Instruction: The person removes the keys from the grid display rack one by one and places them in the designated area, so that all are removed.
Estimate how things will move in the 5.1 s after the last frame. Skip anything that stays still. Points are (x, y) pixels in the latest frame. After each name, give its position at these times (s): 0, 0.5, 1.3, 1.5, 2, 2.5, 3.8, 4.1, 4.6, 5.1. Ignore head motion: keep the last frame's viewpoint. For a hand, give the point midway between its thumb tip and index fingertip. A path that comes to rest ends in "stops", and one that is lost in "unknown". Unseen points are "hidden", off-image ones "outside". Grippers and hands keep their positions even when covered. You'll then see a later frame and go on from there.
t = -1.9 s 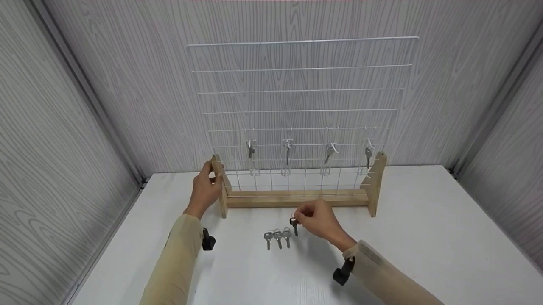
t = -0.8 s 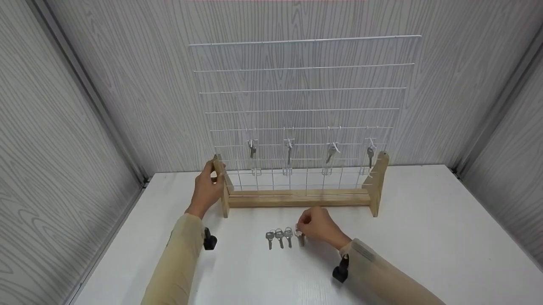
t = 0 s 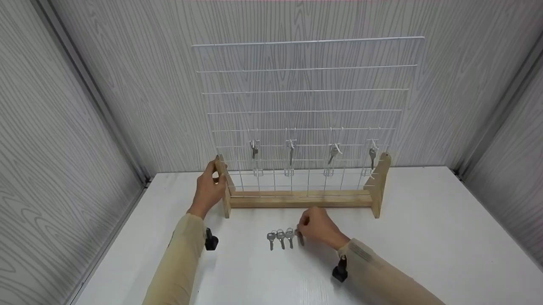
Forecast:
right hand: (295, 225) (296, 223) (296, 222) (298, 217) (314, 202) (340, 182) (374, 142) (372, 144) (373, 145) (378, 144)

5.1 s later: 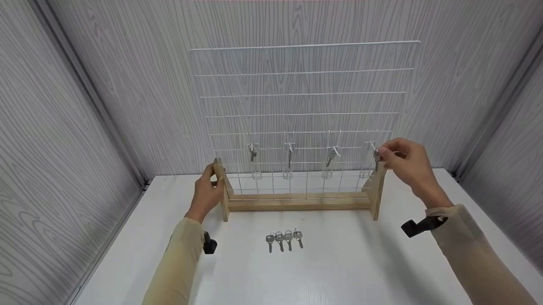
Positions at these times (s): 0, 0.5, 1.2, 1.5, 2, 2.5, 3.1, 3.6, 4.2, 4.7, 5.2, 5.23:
silver key with ring: (377, 158) (380, 160) (362, 168) (351, 173) (337, 183) (325, 196) (317, 211) (311, 224) (306, 234) stops
right hand: (375, 147) (379, 148) (362, 156) (351, 161) (336, 170) (323, 183) (315, 198) (308, 211) (304, 220) stops

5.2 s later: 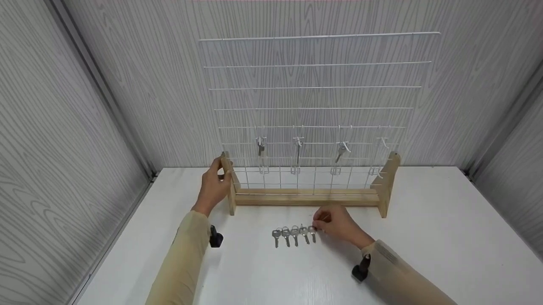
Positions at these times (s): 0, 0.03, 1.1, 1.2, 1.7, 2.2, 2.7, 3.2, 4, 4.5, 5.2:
silver key with ring: (340, 152) (340, 152) (340, 152) (340, 152) (340, 152) (340, 152) (340, 152) (342, 153) (345, 159) (348, 162) (349, 171)
right hand: (310, 219) (310, 219) (333, 182) (337, 177) (341, 163) (344, 149) (342, 143) (342, 143) (345, 147) (348, 150) (350, 159)

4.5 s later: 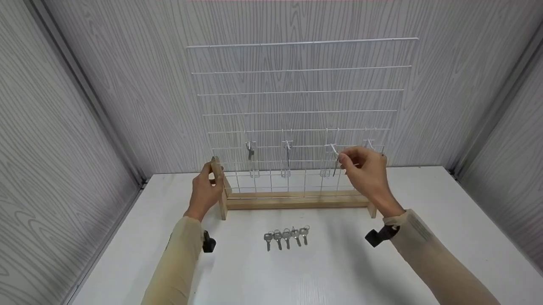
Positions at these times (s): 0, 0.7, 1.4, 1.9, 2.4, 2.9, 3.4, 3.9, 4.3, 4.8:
silver key with ring: (337, 164) (338, 172) (334, 182) (327, 195) (320, 209) (318, 222) (317, 228) (315, 233) stops
right hand: (336, 153) (339, 161) (335, 170) (327, 182) (320, 196) (315, 209) (314, 215) (312, 219) stops

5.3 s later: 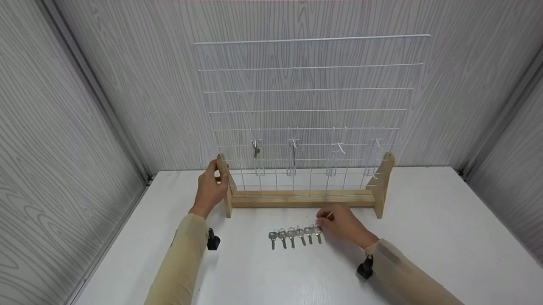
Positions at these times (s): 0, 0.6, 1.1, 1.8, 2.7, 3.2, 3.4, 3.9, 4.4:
right hand: (314, 215) (311, 205) (310, 194) (304, 177) (297, 153) (293, 144) stops

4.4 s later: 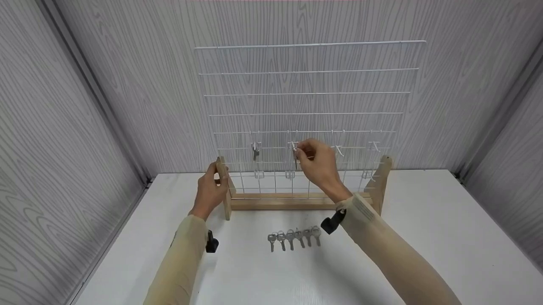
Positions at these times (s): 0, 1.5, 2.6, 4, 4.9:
silver key with ring: (295, 159) (310, 173) (327, 190) (326, 207) (324, 225)
right hand: (292, 146) (309, 160) (327, 176) (325, 193) (323, 211)

